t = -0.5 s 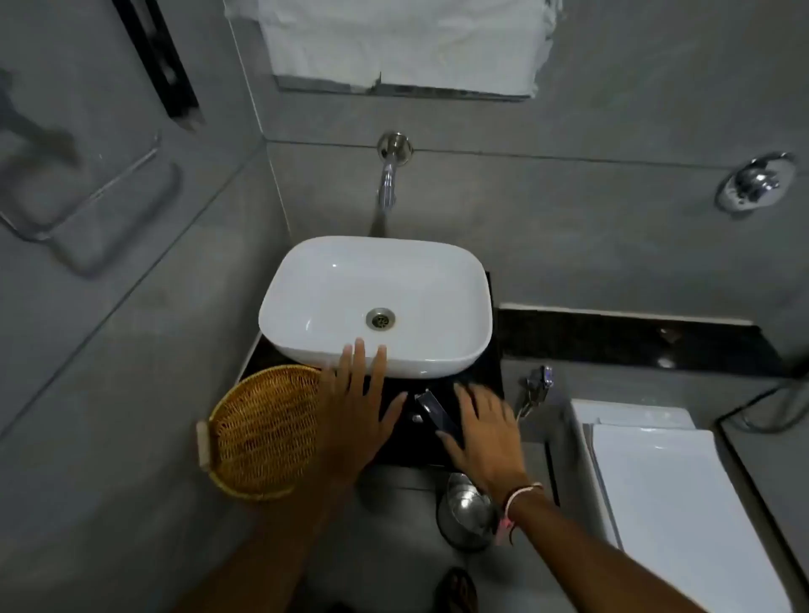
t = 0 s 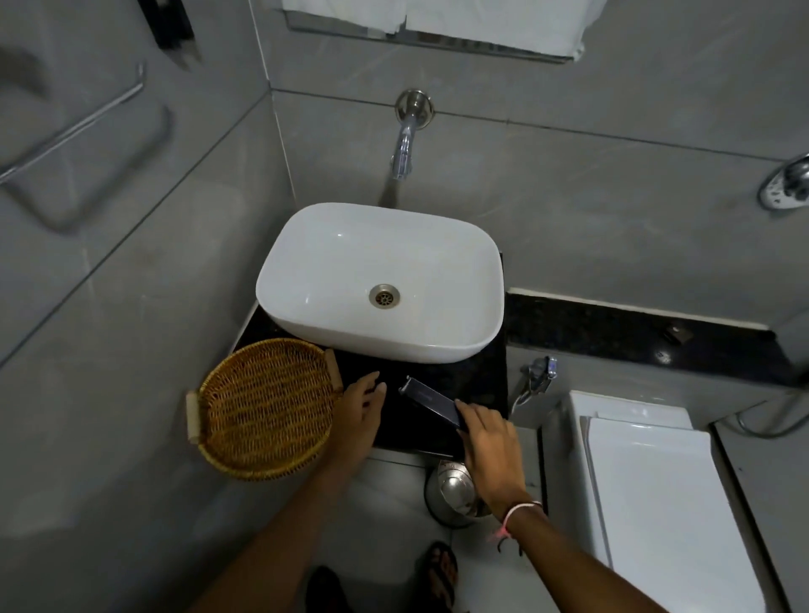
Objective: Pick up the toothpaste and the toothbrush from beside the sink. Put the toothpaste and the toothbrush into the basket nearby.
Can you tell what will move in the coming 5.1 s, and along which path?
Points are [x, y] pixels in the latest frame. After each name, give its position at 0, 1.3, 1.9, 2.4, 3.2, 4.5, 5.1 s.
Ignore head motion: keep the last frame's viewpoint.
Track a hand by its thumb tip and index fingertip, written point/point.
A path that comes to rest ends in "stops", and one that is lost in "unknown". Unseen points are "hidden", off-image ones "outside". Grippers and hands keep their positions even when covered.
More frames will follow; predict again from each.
small toothpaste tube: hidden [387, 393] [415, 399] [473, 381] [483, 375] [232, 374] [245, 406]
white toothbrush: hidden hidden [447, 411] [501, 397] [513, 388] [301, 426] [275, 382]
slim dark cardboard box: [439, 404] [435, 370] [556, 435] [526, 497] [492, 462] hidden hidden
left hand: [384, 387]/[379, 372] [382, 389]/[388, 382] [411, 405]/[410, 394] [467, 388]/[467, 374] [482, 382]/[474, 368] [227, 385]/[222, 368] [241, 390]/[235, 381]
right hand: [467, 442]/[460, 405] [470, 368]/[444, 350] [595, 490]/[584, 449] [539, 527]/[536, 515] [494, 513]/[516, 470] [326, 429]/[323, 439] [288, 400]/[293, 402]

